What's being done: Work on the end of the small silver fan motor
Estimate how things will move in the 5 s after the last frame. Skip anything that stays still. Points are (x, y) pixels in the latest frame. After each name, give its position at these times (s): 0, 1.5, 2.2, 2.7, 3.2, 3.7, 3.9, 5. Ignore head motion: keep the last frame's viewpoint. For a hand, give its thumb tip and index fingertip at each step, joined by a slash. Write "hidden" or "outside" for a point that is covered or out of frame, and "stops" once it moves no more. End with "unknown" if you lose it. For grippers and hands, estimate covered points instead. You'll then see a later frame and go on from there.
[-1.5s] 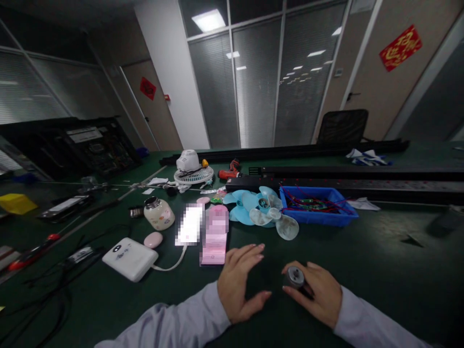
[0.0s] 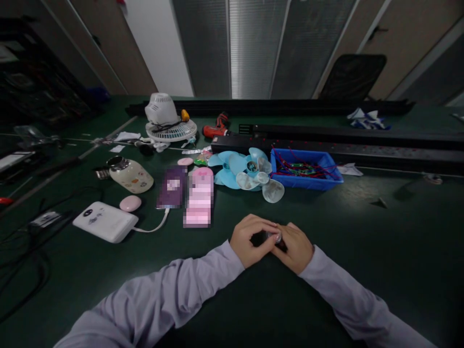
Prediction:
small silver fan motor: (278, 239) (265, 233) (273, 236) (273, 237) (273, 235) (273, 237) (273, 238) (278, 233)
black smartphone: (172, 187) (172, 187) (168, 189) (168, 193) (171, 190) (173, 198) (172, 199) (170, 201)
white charging cable: (154, 229) hidden hidden (153, 221) (149, 248) stops
left hand: (278, 238)/(281, 234) (262, 240)/(270, 226) (170, 210)/(163, 211) (160, 219)/(157, 220) (179, 206)/(162, 194) (180, 213)/(170, 196) (181, 213)/(169, 196) (278, 232)/(280, 227)
right hand: (268, 240)/(270, 239) (258, 248)/(268, 233) (263, 242)/(262, 230) (263, 242)/(262, 230) (263, 242)/(262, 231) (263, 242)/(262, 230) (263, 243)/(263, 230) (271, 237)/(273, 232)

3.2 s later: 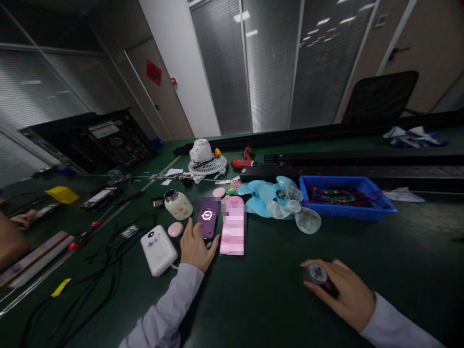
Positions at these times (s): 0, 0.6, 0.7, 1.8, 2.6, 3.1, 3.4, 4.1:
small silver fan motor: (318, 276) (319, 277) (319, 279) (324, 273) (329, 279) (327, 277) (333, 278) (333, 271)
black smartphone: (208, 218) (210, 227) stops
left hand: (214, 235)/(200, 223) (215, 242)/(207, 225) (216, 242)/(206, 224) (324, 271)/(326, 264) (327, 274)/(310, 263) (330, 277)/(324, 265) (329, 274)/(323, 261) (295, 293)/(295, 269)
right hand: (307, 283)/(303, 268) (308, 283)/(304, 267) (308, 284)/(304, 268) (316, 278)/(317, 271) (317, 281)/(320, 276) (317, 280)/(322, 278) (322, 280)/(327, 278) (320, 274)/(332, 271)

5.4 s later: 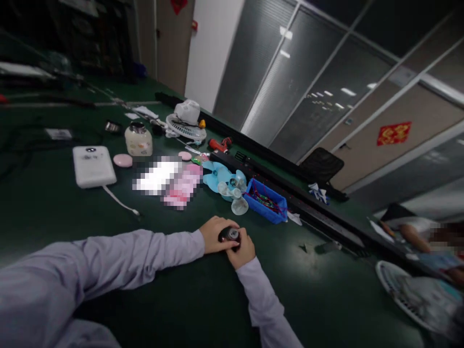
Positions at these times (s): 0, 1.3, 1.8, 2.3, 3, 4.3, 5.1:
left hand: (239, 244)/(241, 228) (233, 244)/(234, 232) (235, 252)/(234, 241) (229, 248)/(237, 233) (229, 249)/(234, 234) (235, 237)/(237, 227) (223, 219)/(219, 216)
right hand: (228, 240)/(235, 236) (233, 232)/(233, 227) (236, 235)/(236, 233) (237, 251)/(240, 245) (239, 234)/(235, 232) (227, 246)/(233, 230) (223, 244)/(231, 231)

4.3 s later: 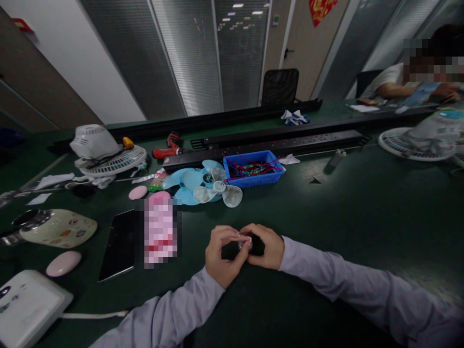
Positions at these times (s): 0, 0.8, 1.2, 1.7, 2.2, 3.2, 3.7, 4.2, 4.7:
left hand: (246, 244)/(239, 237) (221, 237)/(212, 242) (231, 238)/(231, 230) (243, 240)/(240, 240) (240, 239)/(237, 240) (229, 238)/(226, 237) (232, 237)/(224, 240) (236, 240)/(230, 235) (241, 244)/(239, 228)

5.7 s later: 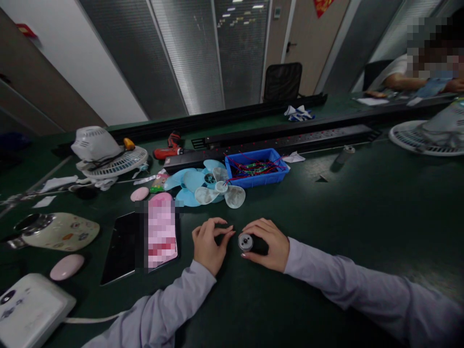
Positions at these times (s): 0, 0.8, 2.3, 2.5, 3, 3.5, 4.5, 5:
left hand: (231, 231)/(227, 224) (239, 241)/(232, 246) (231, 230)/(229, 231) (229, 229)/(225, 235) (240, 244)/(237, 251) (240, 243)/(235, 247) (229, 231)/(223, 234) (232, 231)/(232, 226)

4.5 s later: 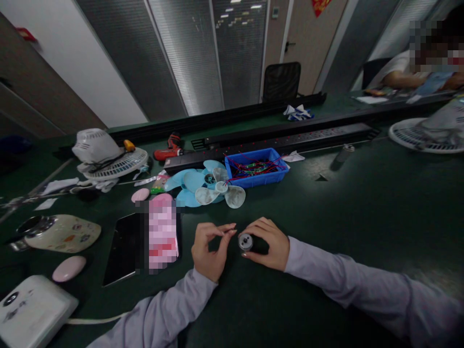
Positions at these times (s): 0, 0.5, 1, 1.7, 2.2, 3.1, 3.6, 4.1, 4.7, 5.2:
left hand: (229, 231)/(223, 234) (232, 231)/(232, 226) (237, 242)/(231, 245) (244, 245)/(235, 245) (243, 243)/(236, 242) (229, 229)/(224, 236) (241, 243)/(236, 250) (237, 239)/(226, 250) (230, 231)/(225, 238) (244, 244)/(238, 252)

